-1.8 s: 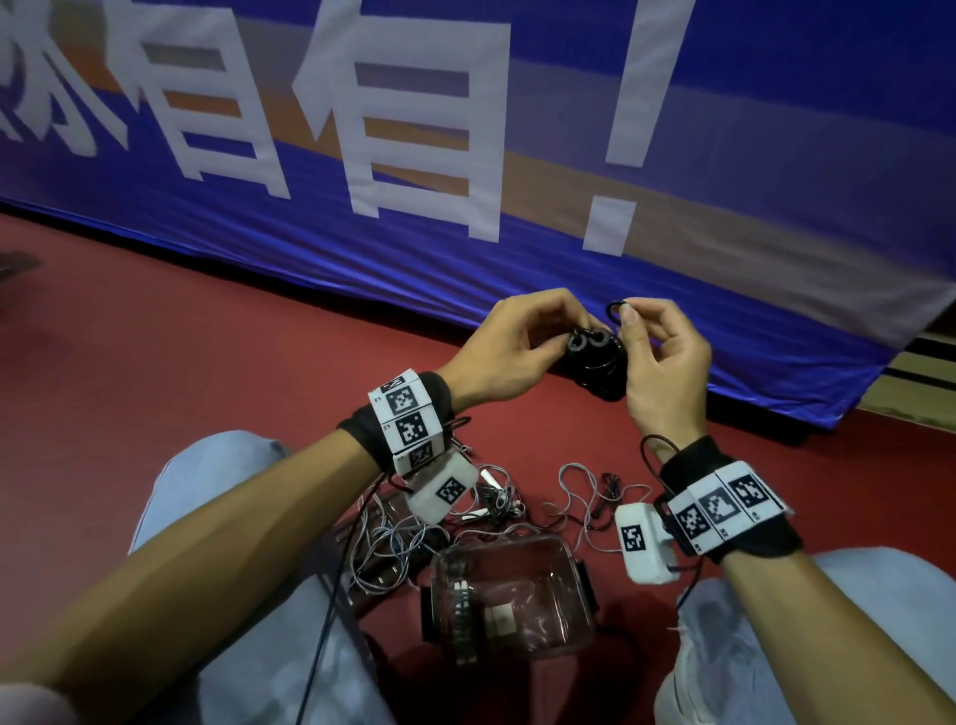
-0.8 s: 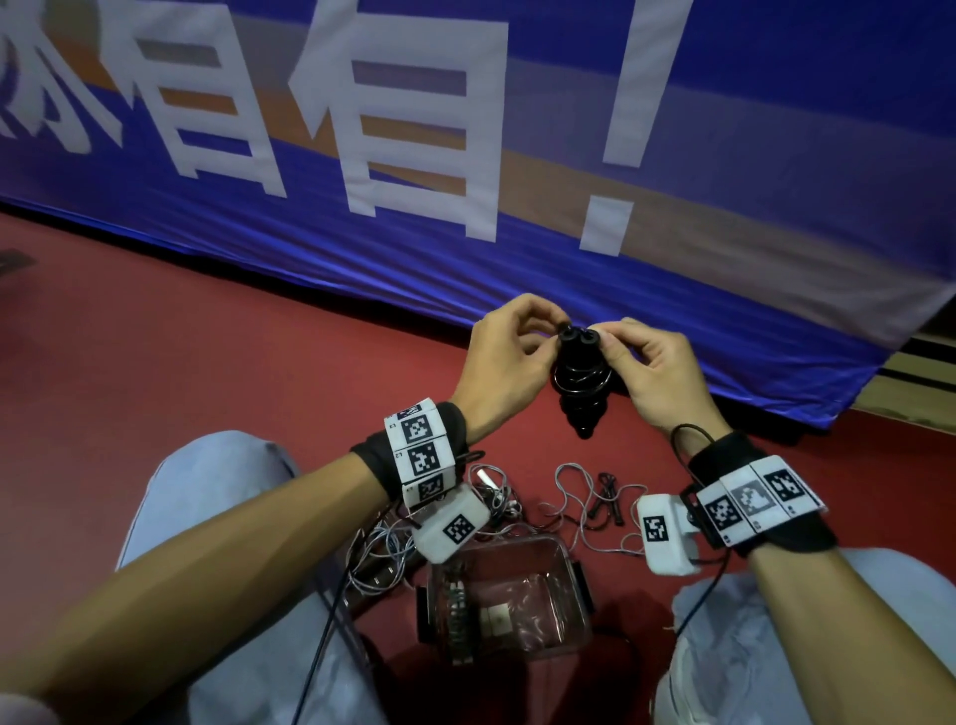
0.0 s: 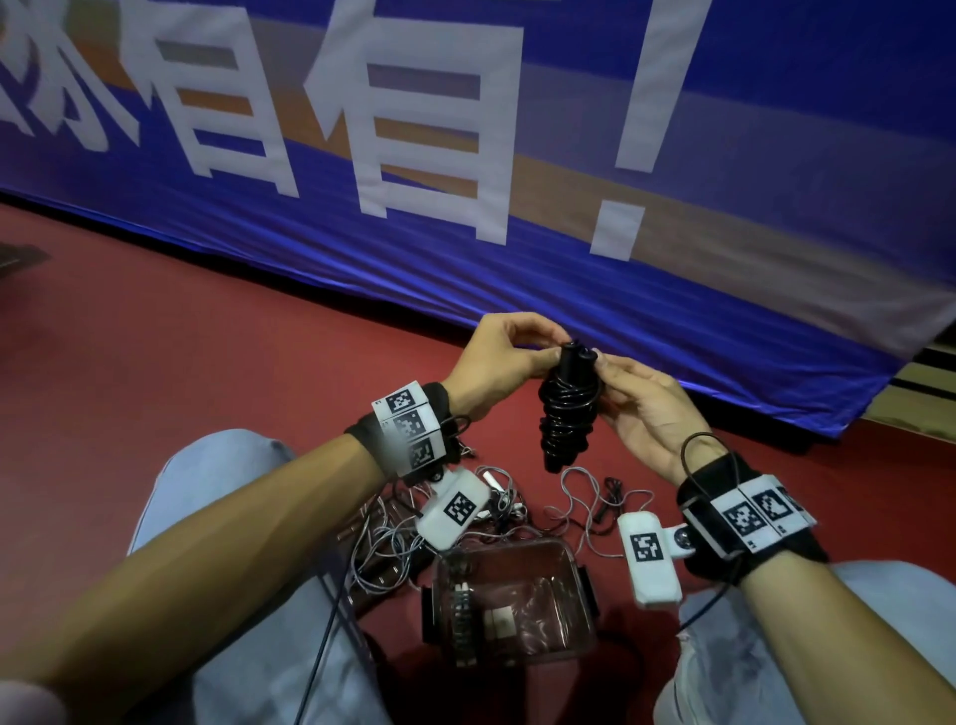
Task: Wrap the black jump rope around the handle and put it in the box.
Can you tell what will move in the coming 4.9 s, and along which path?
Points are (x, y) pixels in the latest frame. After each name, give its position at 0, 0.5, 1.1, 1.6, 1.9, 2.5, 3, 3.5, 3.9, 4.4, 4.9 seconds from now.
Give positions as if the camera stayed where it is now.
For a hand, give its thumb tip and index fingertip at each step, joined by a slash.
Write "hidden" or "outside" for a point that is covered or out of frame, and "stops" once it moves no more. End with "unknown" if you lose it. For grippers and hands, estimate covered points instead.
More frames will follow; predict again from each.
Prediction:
black jump rope: (569, 404) (560, 409) (554, 418) (561, 435) (567, 403) (584, 403) (603, 414) (596, 400) (596, 404) (563, 411) (534, 420)
left hand: (562, 358)/(566, 346) (566, 359)/(567, 356) (561, 367)/(572, 368) (581, 380)/(576, 386) (584, 345)/(585, 339) (574, 351)/(590, 345) (594, 377)/(600, 347) (582, 353)/(588, 331) (581, 351)/(586, 327) (569, 354)/(575, 340) (564, 365)/(548, 360)
right hand: (599, 364)/(585, 356) (588, 368)/(577, 360) (581, 380)/(575, 369) (579, 391)/(575, 382) (588, 345)/(553, 352) (582, 353)/(575, 374) (597, 355)/(582, 374) (593, 353)/(608, 342) (597, 352)/(608, 345) (594, 359)/(589, 370) (575, 376)/(556, 362)

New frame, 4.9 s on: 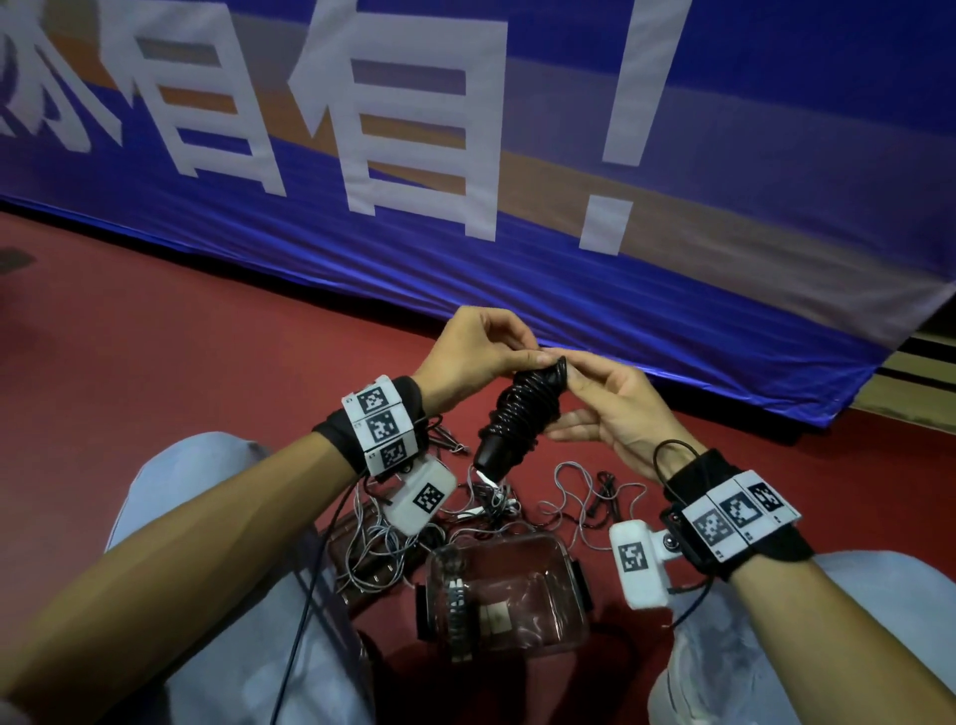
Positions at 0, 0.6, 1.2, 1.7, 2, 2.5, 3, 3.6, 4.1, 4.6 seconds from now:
black jump rope: (521, 416) (537, 408) (543, 374) (570, 309) (568, 305) (578, 312) (563, 323) (549, 351) (537, 388) (509, 434)
left hand: (550, 360)/(534, 355) (568, 369)/(574, 355) (564, 370)/(581, 345) (554, 336)/(566, 322) (552, 341)/(564, 325) (547, 342)/(565, 323) (522, 326)/(551, 310) (525, 333)/(550, 321) (537, 345)/(548, 342) (529, 385)/(539, 386)
right hand: (561, 371)/(541, 357) (574, 359)/(578, 356) (586, 339)/(549, 346) (601, 330)/(605, 323) (598, 331)/(586, 311) (584, 345)/(580, 313) (573, 342)/(571, 311) (572, 344)/(566, 327) (561, 369)/(557, 362) (537, 418)/(528, 406)

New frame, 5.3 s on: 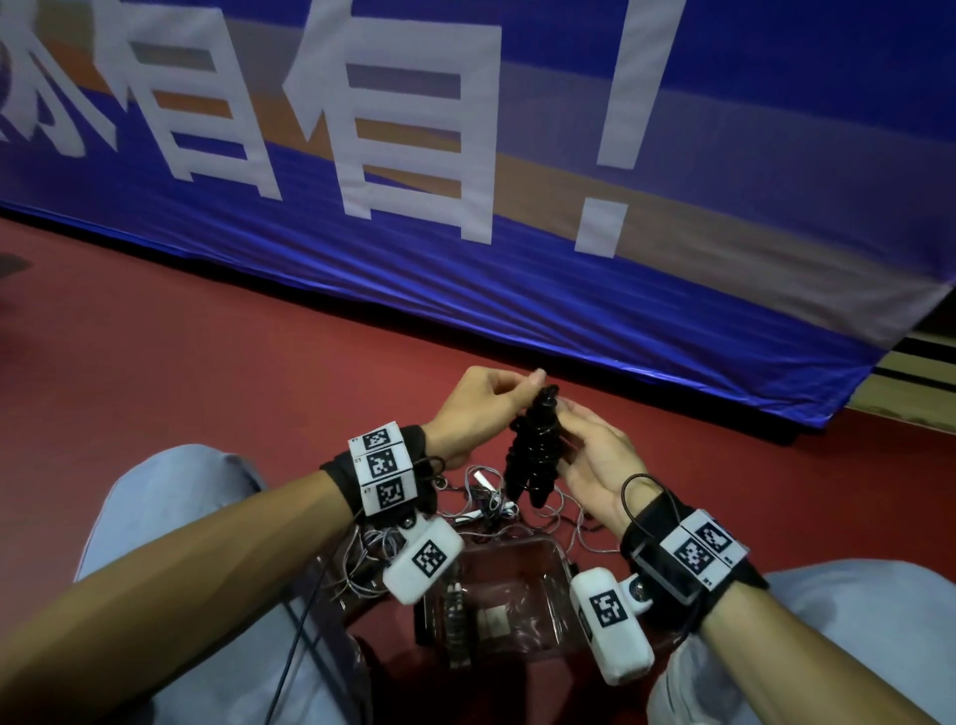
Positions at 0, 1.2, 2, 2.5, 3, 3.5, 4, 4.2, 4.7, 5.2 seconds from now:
black jump rope: (535, 445) (546, 454) (543, 458) (539, 450) (562, 433) (600, 405) (557, 416) (556, 423) (567, 414) (570, 415)
left hand: (540, 371)/(547, 398) (566, 366)/(556, 410) (560, 389)/(558, 408) (538, 372)/(535, 397) (539, 353)/(550, 379) (558, 356)/(572, 368) (526, 368)/(513, 390) (523, 386)/(515, 405) (538, 351)/(544, 365) (549, 341)/(546, 372)
right hand: (552, 414)/(546, 404) (557, 387)/(547, 394) (549, 393)/(533, 414) (527, 392)/(515, 401) (558, 369)/(538, 389) (604, 338)/(546, 360) (568, 350)/(535, 381) (529, 383)/(534, 400) (551, 371)/(544, 387) (546, 373)/(527, 388)

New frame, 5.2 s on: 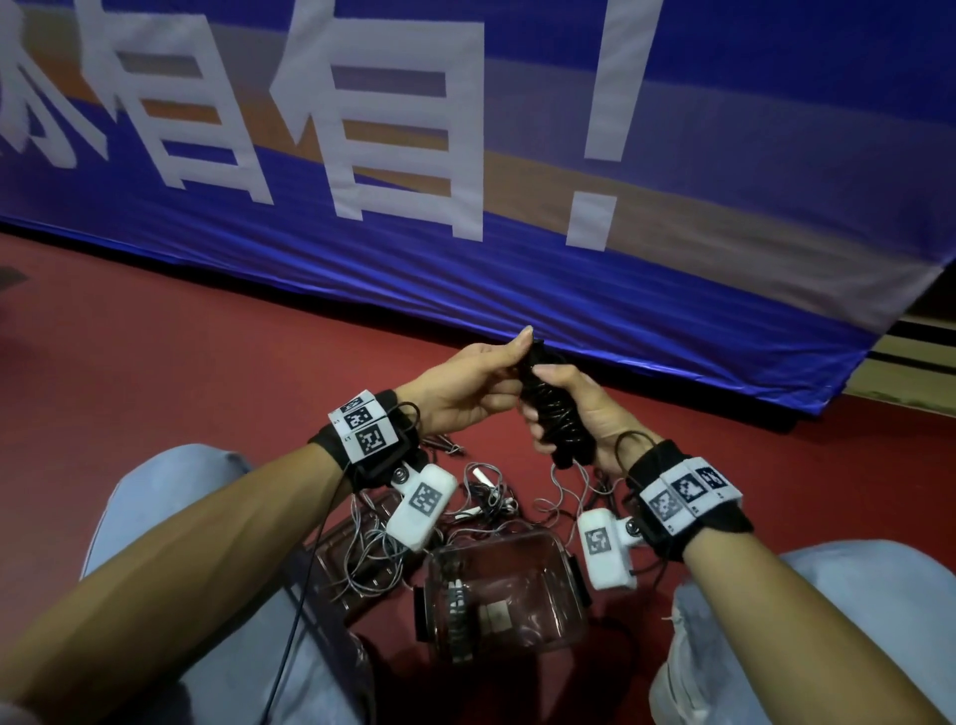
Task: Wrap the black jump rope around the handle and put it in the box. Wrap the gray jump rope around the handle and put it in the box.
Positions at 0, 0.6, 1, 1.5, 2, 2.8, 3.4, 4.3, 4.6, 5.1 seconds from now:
black jump rope: (554, 407) (552, 392) (545, 384) (509, 455) (500, 595) (487, 612) stops
gray jump rope with black handles: (375, 555) (375, 555) (375, 555) (375, 555) (375, 555) (401, 470) (399, 471) (454, 395) (511, 350) (526, 324)
left hand: (534, 334)/(532, 365) (527, 332)/(536, 354) (535, 347)/(512, 364) (462, 384)/(470, 402) (426, 521)/(418, 532) (393, 555)/(380, 563) (401, 530)/(389, 545) (491, 287)/(484, 308) (534, 264)/(528, 285) (517, 293)/(518, 294)
right hand: (531, 366)/(516, 382) (523, 373)/(541, 361) (519, 379)/(541, 370) (485, 453)/(504, 443) (471, 576)/(495, 573) (487, 542)/(494, 562) (465, 520)/(476, 539) (466, 376)/(491, 355) (499, 355)/(499, 354) (571, 273)/(544, 297)

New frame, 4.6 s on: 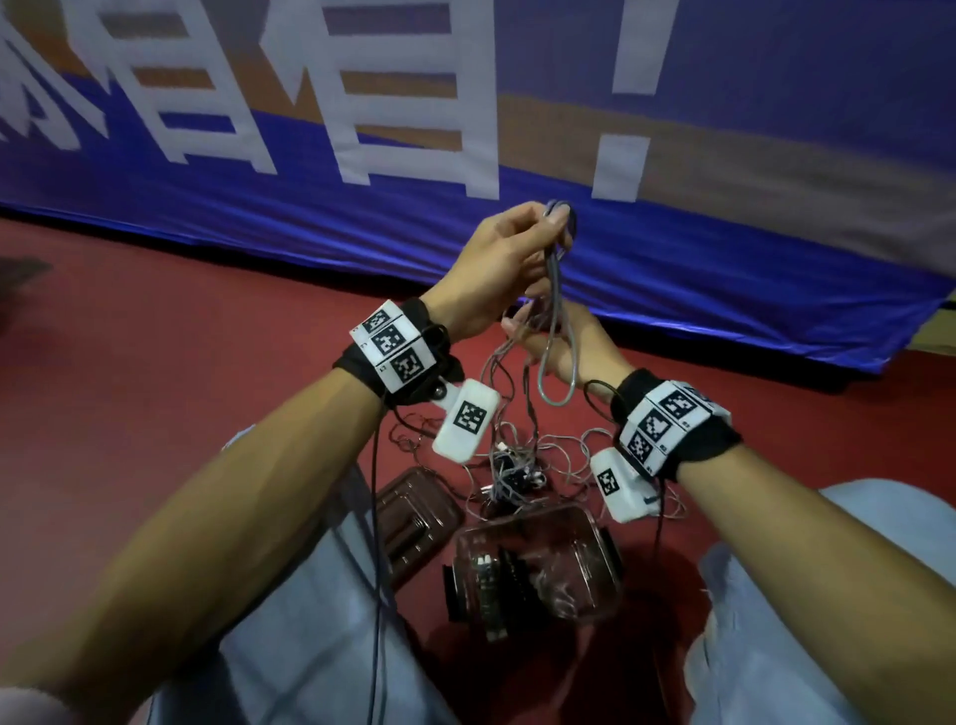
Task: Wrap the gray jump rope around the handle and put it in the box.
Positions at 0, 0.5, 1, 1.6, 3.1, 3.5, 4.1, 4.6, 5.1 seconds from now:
gray jump rope with black handles: (541, 329) (558, 293) (597, 294) (547, 313) (616, 367) (588, 347) (591, 349) (578, 316) (642, 258)
left hand: (561, 219)/(555, 244) (541, 254)/(542, 256) (570, 364)/(557, 381) (516, 226)/(530, 252) (554, 229)/(532, 264) (478, 220)/(498, 242) (561, 274)/(504, 321) (518, 222)/(498, 267) (552, 270)/(531, 316)
right hand: (522, 326)/(523, 326) (605, 227)/(573, 258) (684, 197)/(624, 215) (529, 336)/(528, 347) (539, 403)/(539, 383) (536, 378)/(530, 382) (522, 362)/(508, 374) (518, 345)/(540, 369) (584, 261)/(569, 315)

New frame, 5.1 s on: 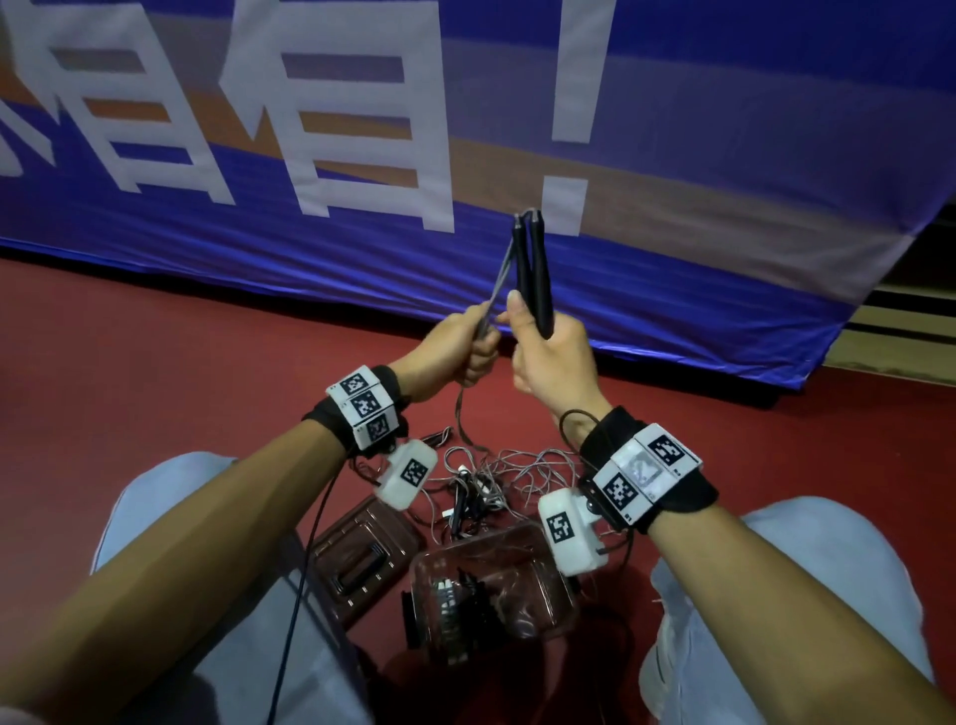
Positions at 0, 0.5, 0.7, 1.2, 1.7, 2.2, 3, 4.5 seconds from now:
gray jump rope with black handles: (523, 299) (519, 323) (494, 361) (479, 373) (445, 353) (494, 456) (483, 348) (478, 334)
left hand: (492, 300)/(473, 343) (501, 379)/(485, 353) (468, 349)/(475, 296) (481, 339)/(438, 353) (418, 350)/(402, 345) (471, 439)/(446, 443) (464, 356)/(452, 361) (471, 349)/(456, 369)
right hand: (516, 294)/(507, 341) (504, 323)/(506, 367) (484, 378)/(501, 419) (464, 383)/(485, 411) (453, 376)/(447, 413) (506, 396)/(557, 413) (473, 379)/(493, 430) (482, 341)/(499, 388)

